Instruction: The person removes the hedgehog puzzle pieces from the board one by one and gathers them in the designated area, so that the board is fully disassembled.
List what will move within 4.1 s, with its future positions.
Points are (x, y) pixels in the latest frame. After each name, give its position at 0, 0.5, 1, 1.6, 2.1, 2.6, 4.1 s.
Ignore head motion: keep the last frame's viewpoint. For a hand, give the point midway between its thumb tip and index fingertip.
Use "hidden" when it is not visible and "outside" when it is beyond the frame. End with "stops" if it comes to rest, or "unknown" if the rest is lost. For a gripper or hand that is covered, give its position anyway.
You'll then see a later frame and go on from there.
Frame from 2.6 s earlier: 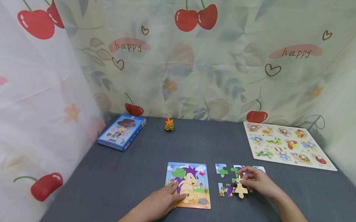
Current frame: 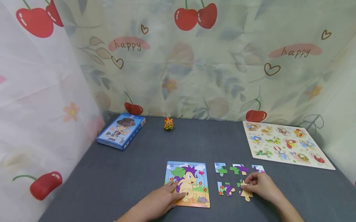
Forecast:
jigsaw piece with hedgehog's snout and red flower: (200, 183) (200, 183) (200, 183) (200, 183) (198, 181) (199, 181) (246, 183)
left hand: (183, 198) (185, 198) (191, 197) stops
right hand: (241, 183) (226, 173) (201, 174) (199, 178) (200, 177) (201, 175) (244, 173)

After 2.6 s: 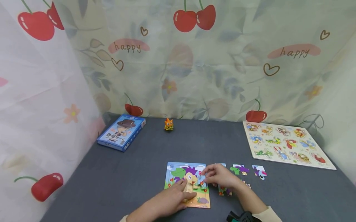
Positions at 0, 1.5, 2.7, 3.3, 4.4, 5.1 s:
jigsaw piece with hedgehog's snout and red flower: (199, 181) (246, 183) (267, 190) stops
right hand: (201, 176) (245, 173) (265, 183) (264, 185) (237, 171) (195, 173)

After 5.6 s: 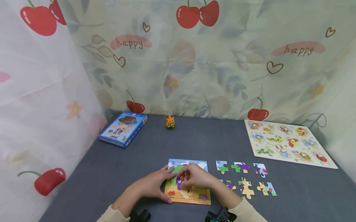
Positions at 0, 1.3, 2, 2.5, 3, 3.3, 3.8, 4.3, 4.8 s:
jigsaw corner piece with red apples: (173, 194) (178, 188) (203, 195) (220, 201) (230, 208) (230, 208) (229, 210) stops
right hand: (178, 181) (179, 176) (203, 181) (218, 187) (226, 193) (227, 194) (228, 196) (229, 202) (226, 194)

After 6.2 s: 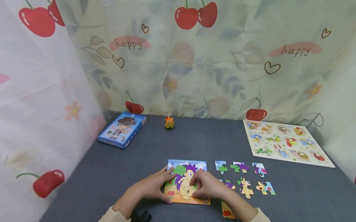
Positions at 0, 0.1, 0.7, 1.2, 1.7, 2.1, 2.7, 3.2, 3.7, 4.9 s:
jigsaw piece with hedgehog's feet: (187, 194) (187, 194) (187, 192) (186, 191) (193, 192) (202, 194) (223, 200) (241, 204) (250, 209) (251, 211)
right hand: (191, 189) (191, 189) (191, 187) (191, 185) (196, 185) (206, 187) (227, 192) (245, 195) (252, 200) (250, 206)

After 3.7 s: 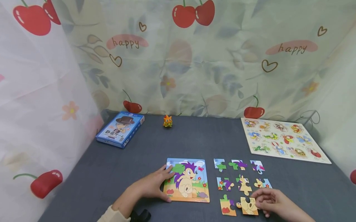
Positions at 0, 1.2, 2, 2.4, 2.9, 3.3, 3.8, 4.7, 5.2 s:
right hand: (250, 197) (249, 203) (246, 192) (229, 177) (206, 174) (197, 174) (198, 183) stops

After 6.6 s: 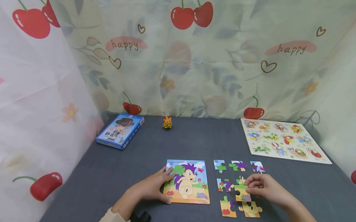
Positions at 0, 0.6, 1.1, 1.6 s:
jigsaw corner piece with grass and purple fruit: (243, 193) (266, 202) (275, 208) (275, 208)
right hand: (241, 184) (265, 191) (273, 198) (272, 199)

